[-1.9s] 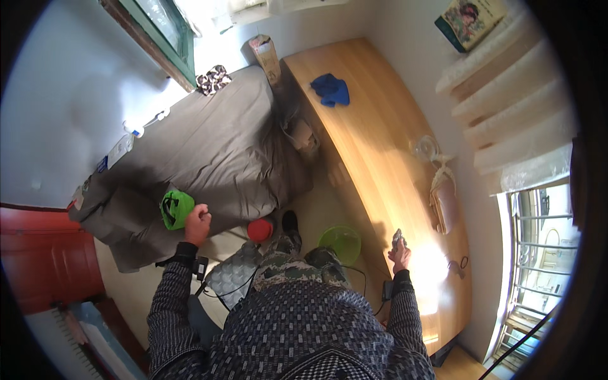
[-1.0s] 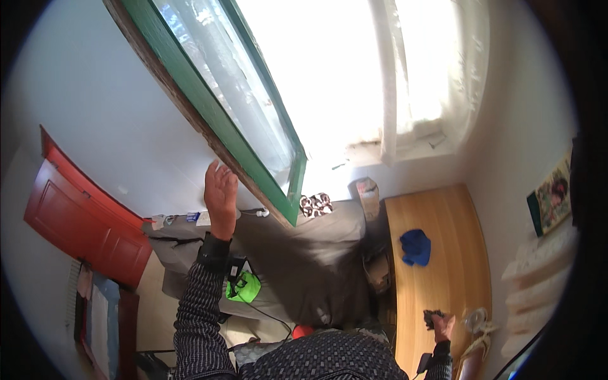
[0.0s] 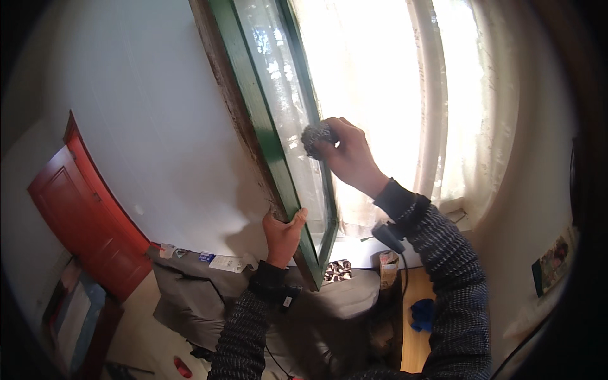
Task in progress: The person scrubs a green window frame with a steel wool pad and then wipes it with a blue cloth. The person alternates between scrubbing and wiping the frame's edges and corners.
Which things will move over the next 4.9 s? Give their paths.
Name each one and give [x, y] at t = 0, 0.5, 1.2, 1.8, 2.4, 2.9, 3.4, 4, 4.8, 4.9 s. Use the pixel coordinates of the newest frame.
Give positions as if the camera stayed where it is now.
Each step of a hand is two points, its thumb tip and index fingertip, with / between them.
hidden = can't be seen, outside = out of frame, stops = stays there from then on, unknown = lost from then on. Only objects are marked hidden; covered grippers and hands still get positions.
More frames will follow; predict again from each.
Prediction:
steel wool pad: [318, 139] [279, 94] [278, 133] [273, 139] [270, 134] [271, 93] [271, 126] [277, 145] [272, 129] [265, 115]
green-framed window sash: [280, 119] [249, 125] [241, 135] [235, 138] [237, 136] [240, 134] [241, 132] [237, 132] [233, 133] [230, 135]
left hand: [302, 210]/[297, 197] [296, 216]/[287, 202] [296, 215]/[283, 199] [296, 218]/[282, 201] [296, 217]/[281, 199] [298, 215]/[284, 199] [297, 214]/[285, 198] [297, 214]/[283, 197] stops
right hand: [318, 144]/[320, 133] [293, 105]/[284, 94] [287, 127]/[281, 127] [281, 128]/[278, 128] [275, 129]/[274, 123] [273, 116]/[278, 116] [273, 125]/[276, 123] [274, 142]/[277, 138] [284, 134]/[279, 127] [282, 130]/[276, 123]

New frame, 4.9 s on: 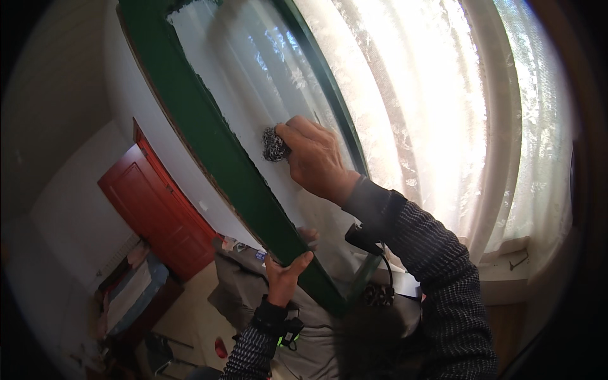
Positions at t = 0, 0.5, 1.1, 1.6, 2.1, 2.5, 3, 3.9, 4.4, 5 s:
steel wool pad: [275, 144] [282, 178] [286, 174] [276, 141] [290, 139] [311, 191] [273, 154] [272, 177] [256, 135] [283, 187]
green-framed window sash: [274, 147] [273, 143] [272, 145] [273, 145] [276, 141] [291, 138] [277, 140] [269, 146] stops
left hand: [312, 253]/[301, 229] [311, 254]/[301, 230] [312, 254]/[302, 230] [312, 254]/[303, 230] [314, 252]/[307, 230] [319, 249]/[316, 235] [313, 253]/[307, 234] [312, 255]/[303, 231] [313, 255]/[303, 231] [312, 259]/[303, 236]
right hand: [299, 159]/[287, 154] [295, 164]/[285, 163] [295, 168]/[284, 160] [290, 156]/[280, 147] [292, 147]/[295, 143] [313, 199]/[310, 187] [282, 165]/[284, 159] [271, 172]/[279, 168] [272, 154]/[274, 152] [286, 189]/[289, 183]

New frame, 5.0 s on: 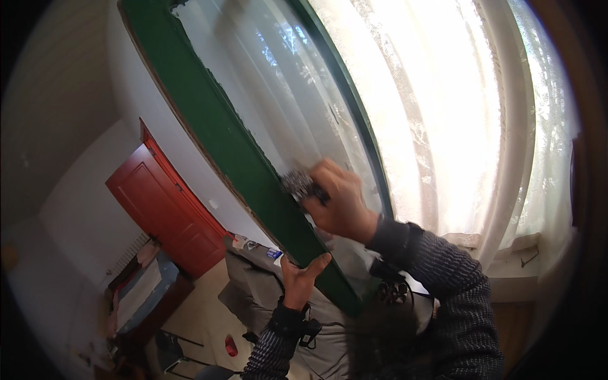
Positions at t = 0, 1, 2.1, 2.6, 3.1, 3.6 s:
steel wool pad: [300, 185] [345, 238] [332, 211] [352, 190] [345, 177] [341, 165]
green-framed window sash: [283, 141] [285, 155] [280, 155] [280, 150] [280, 150] [276, 147]
left hand: [329, 258]/[319, 235] [324, 257]/[309, 226] stops
right hand: [303, 187]/[307, 181] [349, 239]/[350, 228] [342, 217]/[342, 209] [356, 192]/[357, 187] [353, 186]/[350, 177] [355, 177]/[351, 169]

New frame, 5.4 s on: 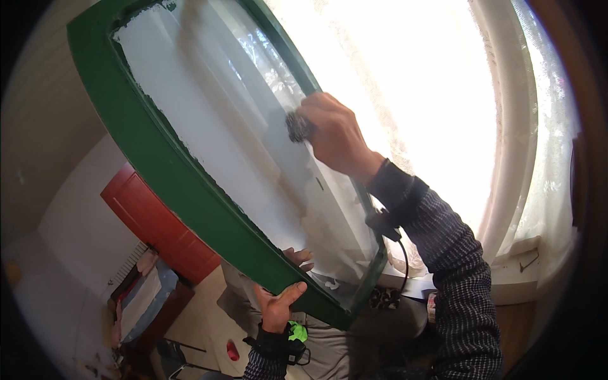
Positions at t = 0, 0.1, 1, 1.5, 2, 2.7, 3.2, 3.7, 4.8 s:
steel wool pad: [299, 126] [303, 135] [304, 136] [315, 143] [308, 161] [316, 109] [316, 107] [319, 172] [320, 194]
green-framed window sash: [247, 161] [247, 163] [247, 158] [255, 160] [251, 156] [264, 160] [263, 162] stops
right hand: [319, 132]/[305, 127] [318, 132]/[304, 125] [317, 133]/[305, 129] [320, 152]/[314, 132] [308, 181]/[307, 167] [313, 114]/[311, 111] [314, 116]/[314, 117] [321, 176]/[320, 174] [330, 196]/[322, 192]

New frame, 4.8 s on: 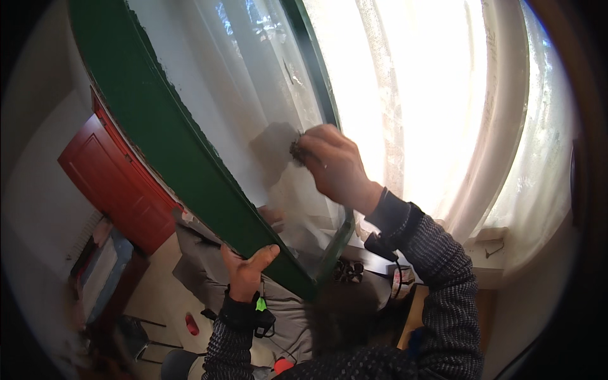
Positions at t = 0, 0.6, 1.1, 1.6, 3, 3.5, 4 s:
steel wool pad: [298, 149] [301, 146] [307, 145] [302, 155] [283, 64] [287, 66] [281, 53]
green-framed window sash: [239, 114] [235, 116] [237, 114] [237, 109] [224, 101] [225, 107] [221, 102]
right hand: [308, 152]/[302, 146] [315, 151]/[307, 147] [315, 148]/[310, 147] [305, 153]/[306, 152] [295, 69]/[284, 66] [300, 70]/[292, 67] [291, 58]/[285, 57]

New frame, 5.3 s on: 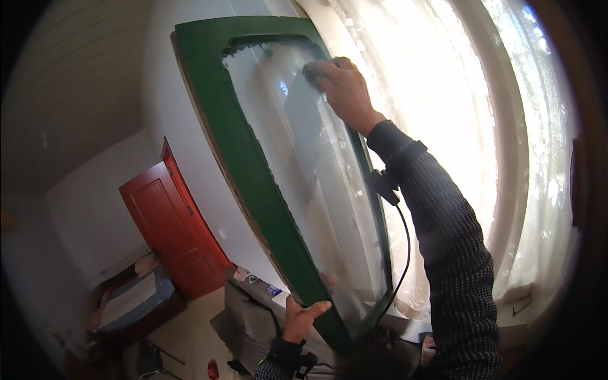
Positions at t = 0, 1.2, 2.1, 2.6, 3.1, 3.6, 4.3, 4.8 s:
steel wool pad: [313, 72] [280, 47] [266, 48] [281, 48] [282, 50] [279, 48] [275, 51] [286, 49]
green-framed window sash: [302, 185] [311, 171] [315, 169] stops
left hand: [328, 303]/[321, 275] [334, 304]/[331, 280] [336, 305]/[335, 281] [333, 303]/[331, 279] [334, 303]/[333, 278] stops
right hand: [319, 78]/[317, 69] [286, 52]/[277, 48] [284, 54]/[272, 49] [293, 53]/[288, 48] [284, 50]/[279, 46] [290, 56]/[281, 53] [293, 61]/[277, 60] [295, 57]/[279, 54]

